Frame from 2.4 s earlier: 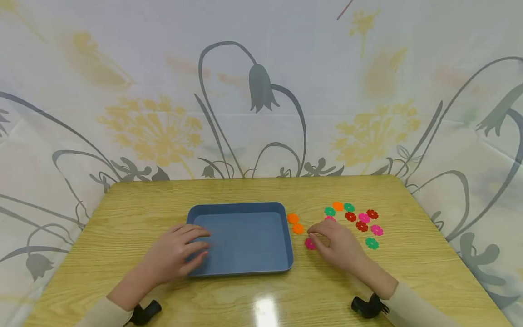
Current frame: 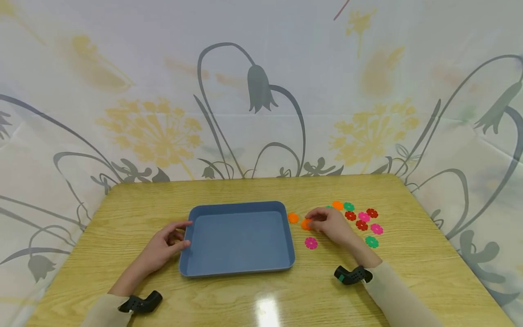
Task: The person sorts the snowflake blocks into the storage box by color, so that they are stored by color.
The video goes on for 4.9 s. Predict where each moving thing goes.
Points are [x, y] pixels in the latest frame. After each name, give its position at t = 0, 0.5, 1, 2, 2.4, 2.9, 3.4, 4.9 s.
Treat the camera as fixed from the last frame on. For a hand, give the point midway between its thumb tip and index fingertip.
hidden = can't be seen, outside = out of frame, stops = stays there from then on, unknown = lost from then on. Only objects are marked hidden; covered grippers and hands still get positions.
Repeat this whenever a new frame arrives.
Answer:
orange snowflake block: [306, 224] [300, 212] [276, 205] [227, 209] [218, 217] [216, 222] stops
right hand: [308, 220] [303, 208] [278, 204] [231, 206] [222, 215] [220, 221] [219, 220] [259, 201]

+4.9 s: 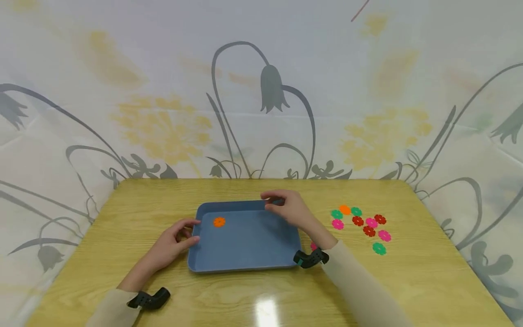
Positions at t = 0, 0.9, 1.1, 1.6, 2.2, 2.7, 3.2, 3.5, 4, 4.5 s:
orange snowflake block: [300, 221] [300, 221] [300, 221] [300, 220] [301, 219] [305, 211] [293, 205] [283, 204] [259, 208] [240, 214]
right hand: [266, 201] [305, 214] [303, 215] [301, 219] [306, 216] [307, 207] [297, 203] [286, 202] [263, 206] [244, 212]

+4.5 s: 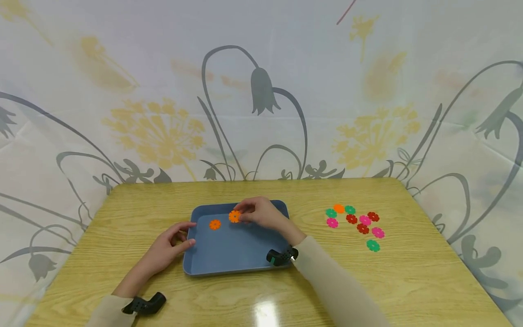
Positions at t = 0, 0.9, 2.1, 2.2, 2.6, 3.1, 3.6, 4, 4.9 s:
orange snowflake block: [235, 216] [218, 230] [214, 237] stops
right hand: [239, 214] [222, 226] [218, 232] [218, 231] [225, 220] [268, 191] [332, 193] [339, 205] [340, 207]

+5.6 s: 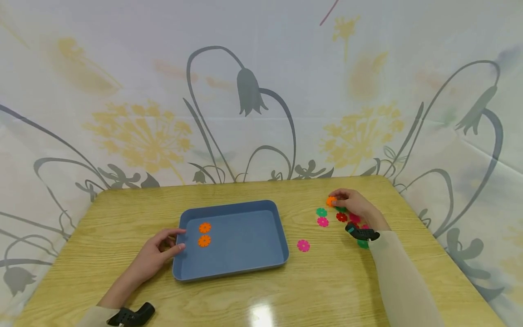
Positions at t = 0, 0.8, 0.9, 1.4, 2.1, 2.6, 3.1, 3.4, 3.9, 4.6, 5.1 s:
orange snowflake block: [331, 201] [331, 191] [325, 190] [288, 197] [240, 225] [218, 239] [207, 251] [204, 256] stops
right hand: [332, 199] [333, 187] [328, 186] [292, 196] [244, 221] [222, 236] [211, 246] [209, 251] [208, 249] [250, 211] [298, 197]

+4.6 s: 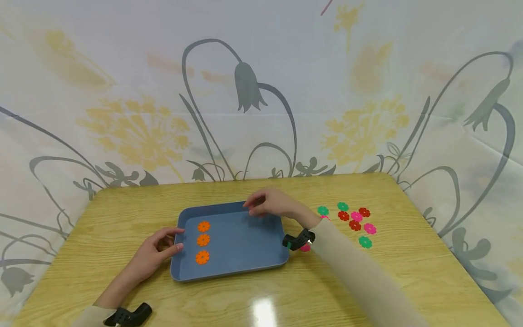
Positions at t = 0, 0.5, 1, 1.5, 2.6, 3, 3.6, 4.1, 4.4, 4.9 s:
right hand: [250, 210] [299, 195] [337, 194] [359, 199] [365, 207] stops

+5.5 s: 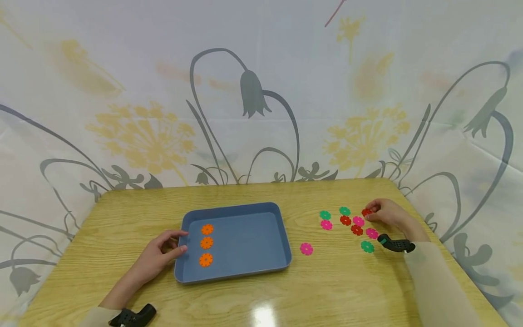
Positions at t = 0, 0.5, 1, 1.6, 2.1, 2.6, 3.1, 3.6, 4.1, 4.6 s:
red snowflake block: [367, 213] [368, 210] [348, 204] [300, 207] [262, 212] [237, 223] [227, 227] stops
right hand: [367, 214] [369, 208] [349, 204] [304, 207] [265, 212] [241, 222] [231, 225] [229, 227] [227, 227] [230, 223]

